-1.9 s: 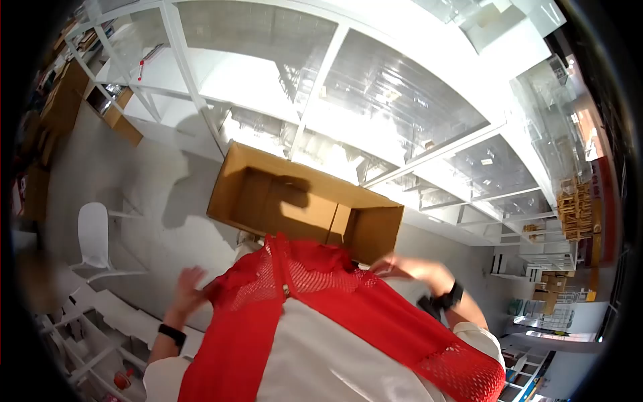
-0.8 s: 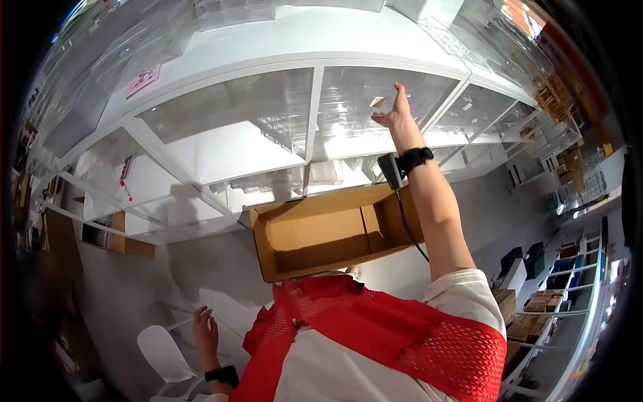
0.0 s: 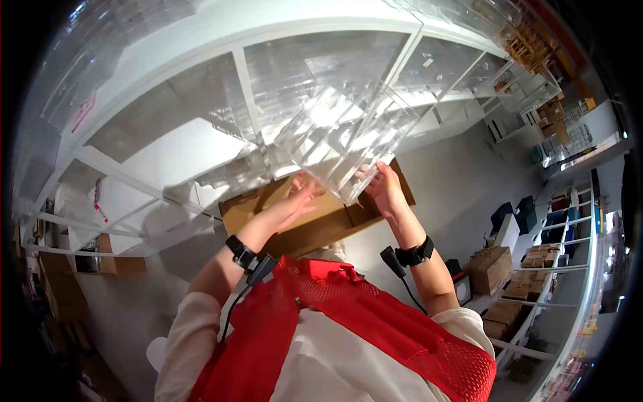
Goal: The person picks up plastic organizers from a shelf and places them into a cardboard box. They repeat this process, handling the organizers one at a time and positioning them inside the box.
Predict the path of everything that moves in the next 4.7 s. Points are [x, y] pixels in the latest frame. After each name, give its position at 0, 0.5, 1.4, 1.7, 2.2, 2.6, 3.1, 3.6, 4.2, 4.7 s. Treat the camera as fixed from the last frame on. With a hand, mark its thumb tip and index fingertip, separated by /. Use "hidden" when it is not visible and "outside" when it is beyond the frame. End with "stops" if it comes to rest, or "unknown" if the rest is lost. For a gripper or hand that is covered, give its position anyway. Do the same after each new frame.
clear plastic organizer: [347, 136] [330, 196] [296, 226] [287, 222] [275, 225] [268, 224] [265, 224] [265, 225] [273, 236] [275, 237]
left hand: [308, 181]/[312, 174] [310, 200]/[323, 218] [240, 258]/[247, 261] [235, 264]/[230, 265] [237, 259]/[236, 256] [240, 261]/[239, 259] stops
right hand: [379, 161]/[369, 160] [392, 172]/[387, 189] [315, 208]/[308, 221] [282, 217]/[280, 228] [280, 228]/[291, 220] [281, 220]/[286, 212] [274, 218]/[281, 211] [274, 216]/[283, 216] [280, 239]/[287, 243] [282, 235]/[286, 223]

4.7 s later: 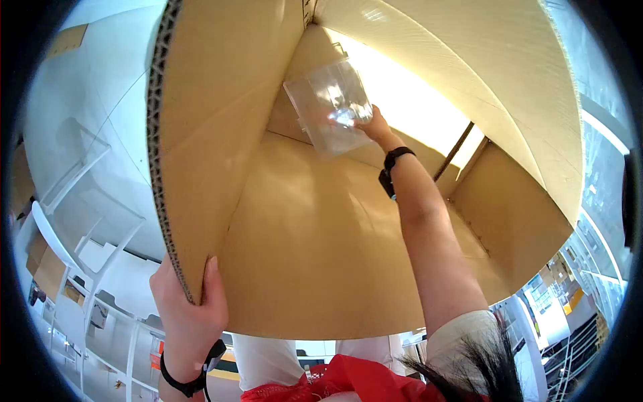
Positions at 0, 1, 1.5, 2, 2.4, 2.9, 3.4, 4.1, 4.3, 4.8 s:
clear plastic organizer: [330, 107] [343, 104] [326, 78] [328, 72] [323, 74] [321, 71] [339, 70] stops
left hand: [206, 261]/[204, 253] [207, 261]/[206, 248] [210, 261]/[208, 251] [220, 262]/[216, 251] [209, 271]/[209, 256] [231, 266]/[223, 253] [217, 265]/[214, 243] unknown
right hand: [350, 122]/[370, 105] [372, 126]/[377, 118] [334, 114]/[359, 101] [337, 97]/[354, 98] [340, 83]/[356, 94] [342, 82]/[361, 96] [374, 103]/[391, 108] [464, 364]/[454, 359] [434, 385]/[422, 382] [469, 372]/[462, 363]

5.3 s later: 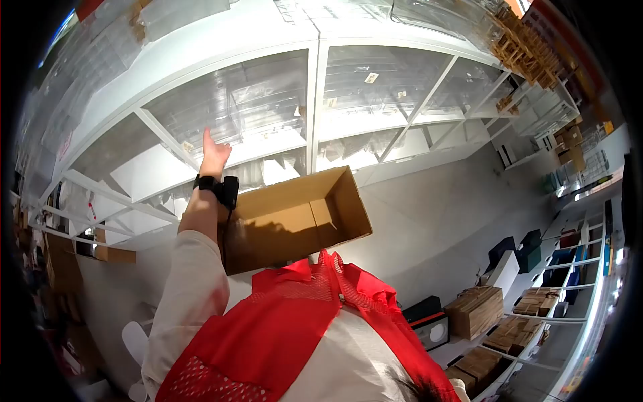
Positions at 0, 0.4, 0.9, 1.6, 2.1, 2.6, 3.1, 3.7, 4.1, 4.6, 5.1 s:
clear plastic organizer: [249, 109] [246, 104] [244, 102] [239, 104] [261, 134] [283, 234] [228, 236] [228, 240] [230, 238] [234, 239] [228, 236]
left hand: [205, 126]/[216, 140] [196, 117]/[213, 126] [198, 101]/[205, 118] [195, 103]/[201, 109] [236, 179]/[245, 169] [253, 265]/[249, 248] [214, 246]/[226, 253] [194, 262]/[193, 253] [195, 265]/[196, 256] [196, 265]/[197, 256] [187, 259]/[184, 248]
right hand: [404, 323]/[395, 325] [404, 314]/[394, 315] [393, 309]/[385, 310] [393, 303]/[385, 304] [416, 232]/[413, 221] [317, 247]/[312, 234] [249, 222]/[255, 237] [237, 245]/[243, 244] [237, 246]/[242, 242] [240, 244]/[248, 241] [205, 229]/[211, 225]

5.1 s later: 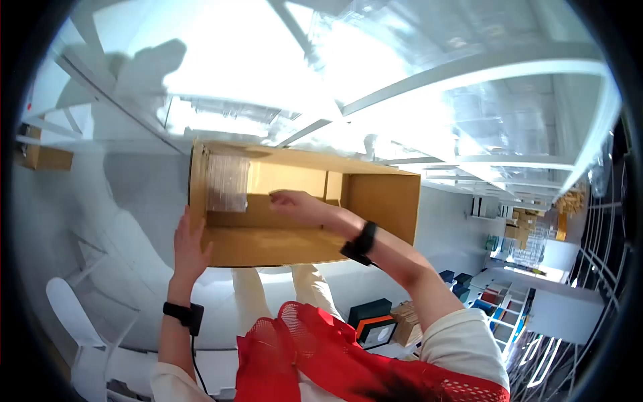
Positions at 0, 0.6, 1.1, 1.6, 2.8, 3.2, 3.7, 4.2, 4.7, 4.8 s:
clear plastic organizer: hidden [391, 79] [391, 79] [340, 45] [274, 30] [249, 68] [235, 272] [238, 225] [234, 188] [229, 186]
left hand: [206, 245]/[202, 223] [224, 288]/[219, 265] [319, 143]/[315, 108] [279, 15]/[238, 12] [234, 37]/[202, 50] [209, 126]/[203, 119] [211, 329]/[203, 312] [194, 228]/[187, 225] stops
right hand: [274, 209]/[273, 197] [437, 116]/[427, 123] [443, 129]/[456, 124] [416, 101]/[406, 89] [386, 56]/[360, 66] [389, 125]/[369, 120] [293, 294]/[273, 272] [265, 215]/[261, 221] [251, 203]/[260, 196] [244, 202]/[251, 194]

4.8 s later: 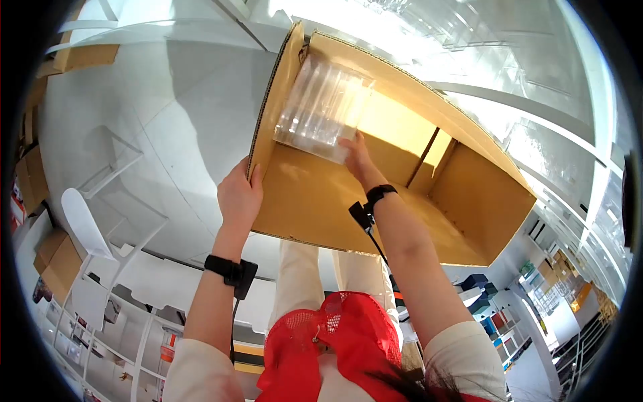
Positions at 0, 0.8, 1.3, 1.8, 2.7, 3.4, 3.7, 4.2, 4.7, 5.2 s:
clear plastic organizer: hidden hidden hidden hidden hidden [532, 384] [488, 368] [397, 248] [358, 203] [314, 181]
left hand: [255, 165]/[251, 159] [256, 165]/[253, 160] [241, 183]/[235, 162] [541, 300]/[543, 255] unknown
right hand: [341, 139]/[352, 128] [339, 110]/[358, 117] [493, 220]/[484, 207] unknown

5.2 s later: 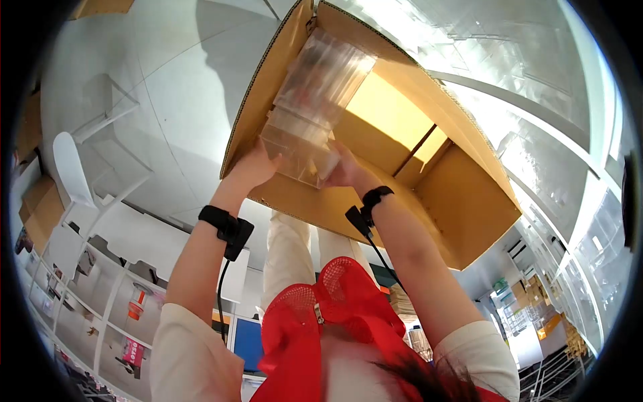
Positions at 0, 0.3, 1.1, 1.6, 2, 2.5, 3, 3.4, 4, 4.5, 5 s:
clear plastic organizer: [298, 147] [289, 140] [290, 128] [292, 127] [300, 130] [300, 130] hidden hidden hidden hidden hidden
clear plastic organizer: hidden hidden hidden hidden hidden hidden [608, 272] [611, 242] [605, 266] [601, 289] [495, 356]
left hand: [281, 159]/[257, 133] [289, 163]/[274, 143] [286, 191]/[288, 162] [282, 195]/[283, 168] [283, 199]/[281, 172] [330, 253]/[335, 218] [557, 313]/[574, 266] [617, 225]/[608, 185] [596, 256]/[590, 222] [580, 290]/[572, 259] [428, 380]/[430, 363]
right hand: [333, 140]/[315, 156] [326, 130]/[310, 141] [307, 140]/[313, 140] [311, 137]/[314, 140] [331, 158]/[340, 157] [418, 263]/[418, 248] [410, 332]/[409, 325] [400, 347]/[398, 342] [420, 335]/[412, 331] [444, 331]/[444, 327] [514, 344]/[501, 324]

